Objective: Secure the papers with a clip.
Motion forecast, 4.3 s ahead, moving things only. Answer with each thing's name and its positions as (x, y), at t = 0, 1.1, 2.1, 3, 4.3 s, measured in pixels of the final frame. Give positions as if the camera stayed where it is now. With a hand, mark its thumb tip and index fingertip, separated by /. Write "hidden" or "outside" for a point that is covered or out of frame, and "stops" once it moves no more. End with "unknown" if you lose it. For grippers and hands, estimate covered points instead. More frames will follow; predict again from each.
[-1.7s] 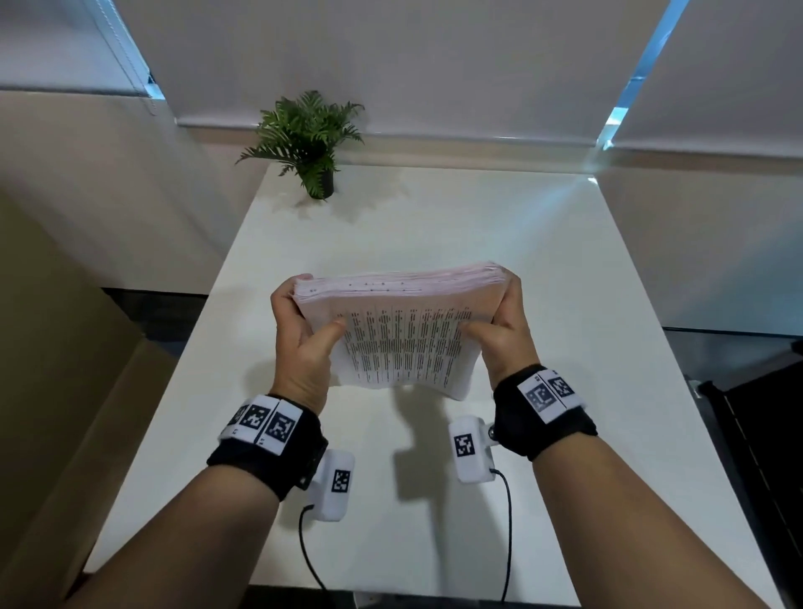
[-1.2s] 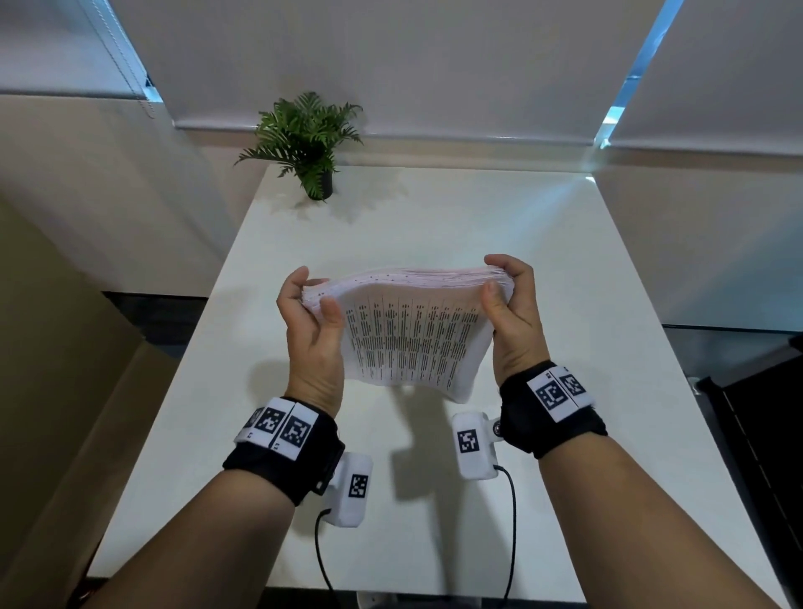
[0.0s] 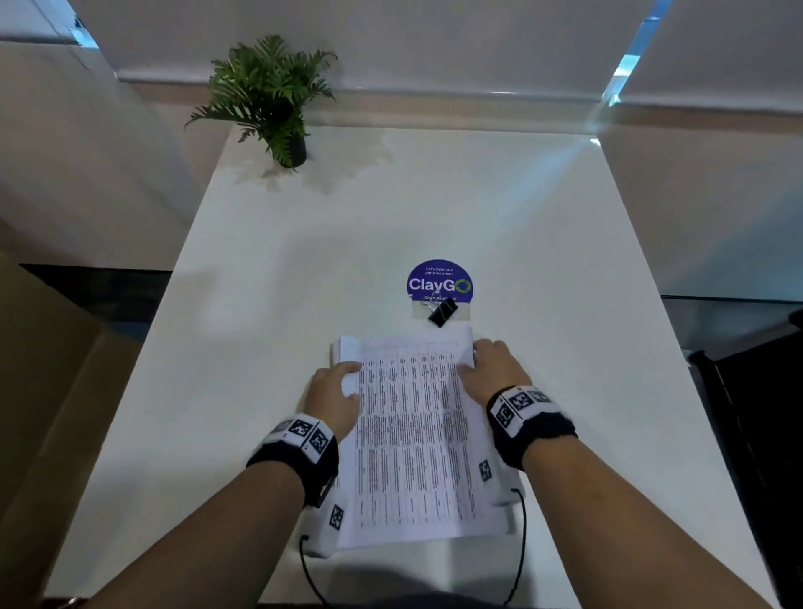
black binder clip: (443, 313) (370, 350) (365, 320) (355, 332) (436, 309)
left hand: (354, 394)/(360, 366) (353, 382)/(356, 361) (345, 363)/(342, 340) (345, 363)/(339, 337) (333, 361)/(334, 355)
right hand: (464, 363)/(474, 357) (383, 327)/(389, 339) (370, 292)/(369, 294) (366, 304)/(360, 305) (476, 348)/(476, 348)

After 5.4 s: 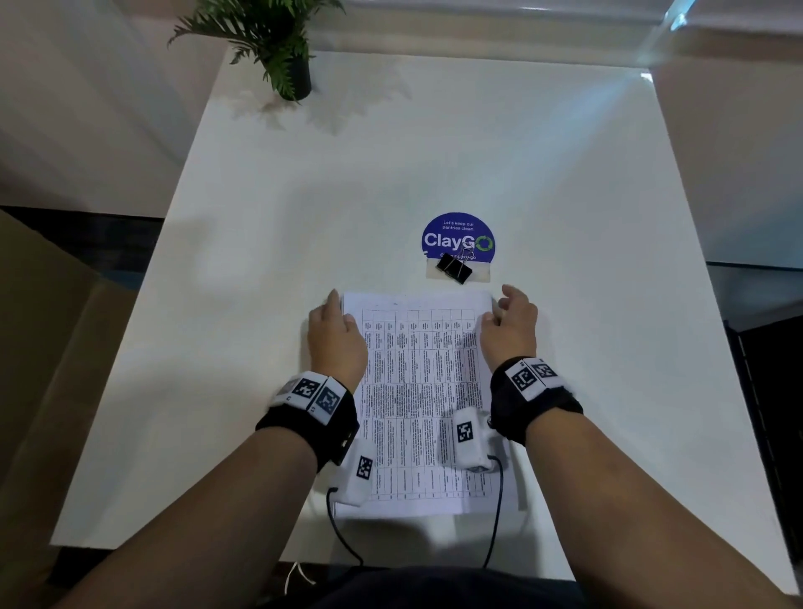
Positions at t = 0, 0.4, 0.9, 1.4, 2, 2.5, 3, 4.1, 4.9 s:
black binder clip: (454, 267) (454, 267) (454, 267) (448, 271) (441, 276) (382, 267) (375, 286) (362, 300) (396, 277)
left hand: (342, 314)/(331, 293) (345, 334)/(341, 308) (349, 330)/(348, 304) (345, 331)/(343, 303) (345, 329)/(350, 306) (347, 330)/(349, 301) (352, 332)/(349, 299) (341, 302)/(339, 295) (370, 284)/(369, 270)
right hand: (492, 313)/(502, 290) (481, 332)/(493, 299) (477, 334)/(481, 284) (442, 265)/(439, 242) (444, 250)/(464, 253) (388, 240)/(400, 249) (374, 259)/(359, 256) (379, 321)/(358, 313) (396, 289)/(411, 216)

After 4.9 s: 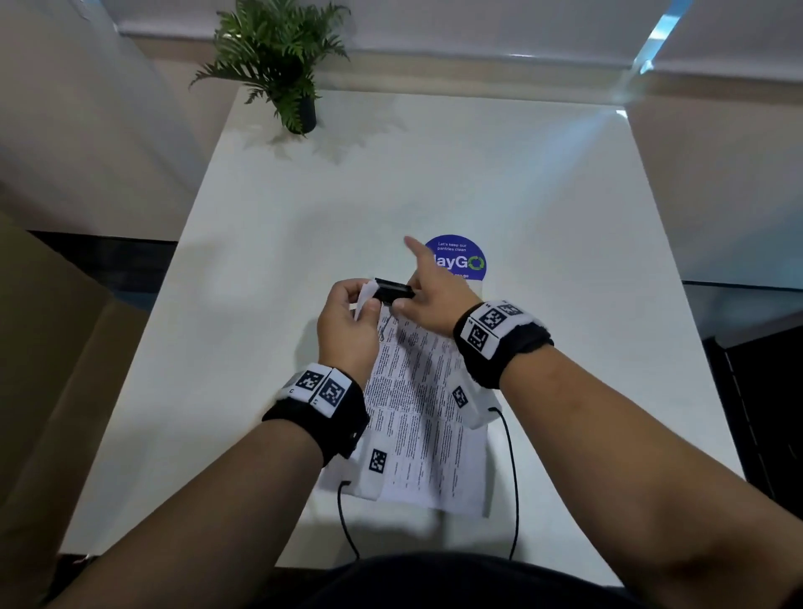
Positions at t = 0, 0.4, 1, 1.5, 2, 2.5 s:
stack of printed papers: (419, 392) (395, 350) (410, 285) (452, 261) stops
black binder clip: (394, 293) (330, 259) (360, 188) (414, 193) stops
left hand: (371, 299)/(370, 286) (313, 268)/(308, 256) (353, 318)/(347, 312) (388, 296)/(381, 286) (418, 307)/(409, 273) (423, 316)/(404, 267)
right hand: (394, 304)/(408, 238) (457, 326)/(460, 310) (470, 300)/(466, 304) (512, 323)/(512, 310) (495, 305)/(487, 266) (481, 303)/(478, 267)

